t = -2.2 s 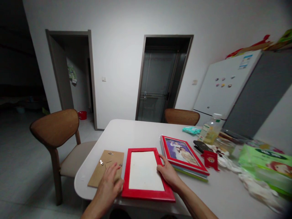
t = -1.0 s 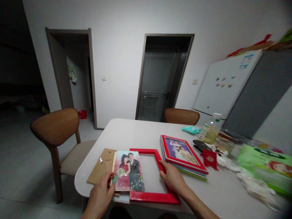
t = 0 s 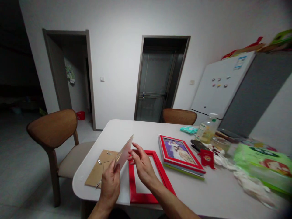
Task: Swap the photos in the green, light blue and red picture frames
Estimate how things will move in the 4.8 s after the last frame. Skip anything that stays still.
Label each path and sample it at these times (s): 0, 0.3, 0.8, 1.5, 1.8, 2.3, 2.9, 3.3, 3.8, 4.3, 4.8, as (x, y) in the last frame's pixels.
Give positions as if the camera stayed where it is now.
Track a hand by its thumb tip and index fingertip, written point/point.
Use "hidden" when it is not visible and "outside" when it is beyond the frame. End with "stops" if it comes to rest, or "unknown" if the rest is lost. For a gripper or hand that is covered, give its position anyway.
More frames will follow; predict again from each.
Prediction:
red picture frame: (150, 175) (150, 175) (150, 175) (150, 175) (150, 175) (150, 175) (150, 175) (150, 175) (150, 175) (145, 170) (145, 174)
wedding photo with white backing sheet: (124, 155) (134, 164) (152, 173) (145, 173) (145, 173) (149, 172) (149, 172) hidden hidden hidden hidden
brown frame backing board with stand: (103, 168) (103, 168) (103, 168) (103, 168) (103, 168) (104, 169) (115, 169) (148, 175) (149, 172) (145, 168) (145, 173)
left hand: (119, 167)/(121, 156) (132, 170)/(131, 163) (139, 196)/(139, 177) (141, 197)/(144, 189) (135, 195)/(137, 181) (101, 186)/(105, 176) (112, 190)/(113, 173) (148, 198)/(146, 177) (148, 191)/(151, 176) (144, 188)/(149, 185) (142, 201)/(142, 182)
right hand: (133, 153)/(132, 144) (143, 163)/(145, 154) (162, 164)/(158, 154) (150, 168)/(150, 164) (150, 169)/(149, 166) (109, 189)/(110, 177) (132, 183)/(124, 166) (166, 187)/(157, 174) (163, 184)/(155, 175) (156, 179)/(151, 173) (154, 175)/(150, 175)

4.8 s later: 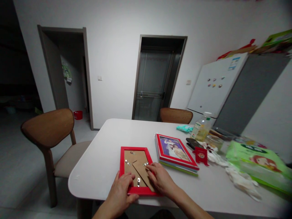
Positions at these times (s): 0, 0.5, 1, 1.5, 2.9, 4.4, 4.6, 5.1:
right hand: (149, 172)/(146, 172) (150, 167)/(147, 169) (143, 186)/(138, 190) (141, 179)/(137, 179) (138, 181)/(136, 187) (131, 165)/(130, 168) (132, 163)/(131, 166) (131, 166)/(129, 167)

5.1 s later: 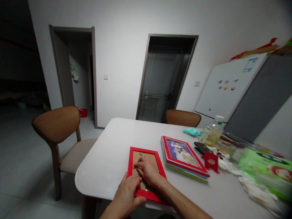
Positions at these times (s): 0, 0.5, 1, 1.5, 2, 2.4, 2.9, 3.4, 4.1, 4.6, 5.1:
red picture frame: (147, 173) (148, 173) (147, 173) (148, 173) (148, 169) (151, 164) (131, 161) (163, 147) (185, 149) (148, 139) (145, 140)
wedding photo with white backing sheet: hidden hidden hidden hidden hidden hidden (133, 160) (164, 146) (185, 148) (148, 138) (145, 138)
brown frame backing board with stand: (147, 171) (147, 171) (147, 171) (147, 171) (148, 169) (152, 163) hidden hidden hidden hidden hidden
stack of red, light blue and green picture frames: (183, 156) (183, 156) (183, 156) (183, 156) (183, 156) (183, 156) (183, 156) (183, 156) (185, 162) (147, 148) (144, 150)
left hand: (145, 199)/(144, 182) (145, 200)/(144, 181) (146, 199)/(145, 182) (145, 201)/(144, 181) (145, 193)/(144, 188) (147, 186)/(145, 182) (124, 163)/(116, 152) (159, 157)/(155, 149) (176, 152)/(172, 148) (141, 143)/(139, 143) (134, 141)/(129, 140)
right hand: (137, 167)/(134, 167) (136, 166)/(135, 168) (136, 160)/(136, 162) (148, 156)/(147, 154) (162, 173)/(161, 162) (166, 161)/(161, 151) (142, 173)/(139, 163) (179, 156)/(177, 147) (199, 157)/(196, 152) (159, 146)/(155, 141) (158, 143)/(160, 138)

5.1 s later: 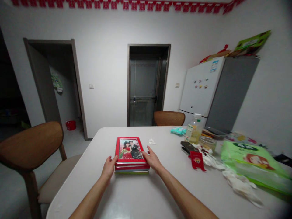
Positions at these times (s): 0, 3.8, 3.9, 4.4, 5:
red picture frame: (130, 150) (130, 149) (130, 149) (131, 146) (152, 147)
stack of red, light blue and green picture frames: (131, 161) (133, 149) stops
left hand: (117, 154)/(114, 154) (119, 174)/(119, 169) (121, 168)/(119, 164) (124, 169)/(118, 155) (132, 171)/(124, 156)
right hand: (144, 152)/(146, 145) (129, 166)/(126, 158) (130, 166)/(127, 158) (136, 163)/(132, 156) (164, 162)/(158, 154)

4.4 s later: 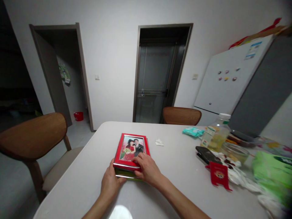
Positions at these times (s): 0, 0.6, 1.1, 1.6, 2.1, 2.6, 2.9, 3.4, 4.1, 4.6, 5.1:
red picture frame: (133, 150) (160, 158) outside outside outside outside outside outside outside outside outside
brown frame backing board with stand: hidden (152, 165) outside outside outside outside outside outside outside outside outside
left hand: (123, 176)/(117, 159) (130, 186)/(122, 164) outside/(174, 205) outside outside/(115, 206) outside/(113, 203) outside/(113, 202) outside/(113, 202) stops
right hand: (137, 171)/(133, 162) (175, 182)/(167, 168) unknown

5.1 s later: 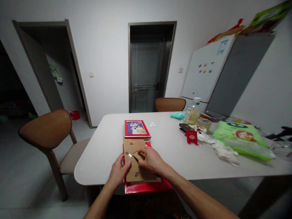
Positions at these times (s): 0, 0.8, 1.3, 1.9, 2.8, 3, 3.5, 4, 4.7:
red picture frame: (144, 168) (147, 166) (146, 164) (146, 162) (149, 164) stops
wedding photo with white backing sheet: hidden (140, 162) (143, 162) (141, 158) (127, 164) (128, 164) (127, 163) (125, 149) (151, 164)
brown frame backing board with stand: (139, 161) (105, 164) stops
right hand: (140, 161)/(137, 156) (157, 160)/(154, 151) unknown

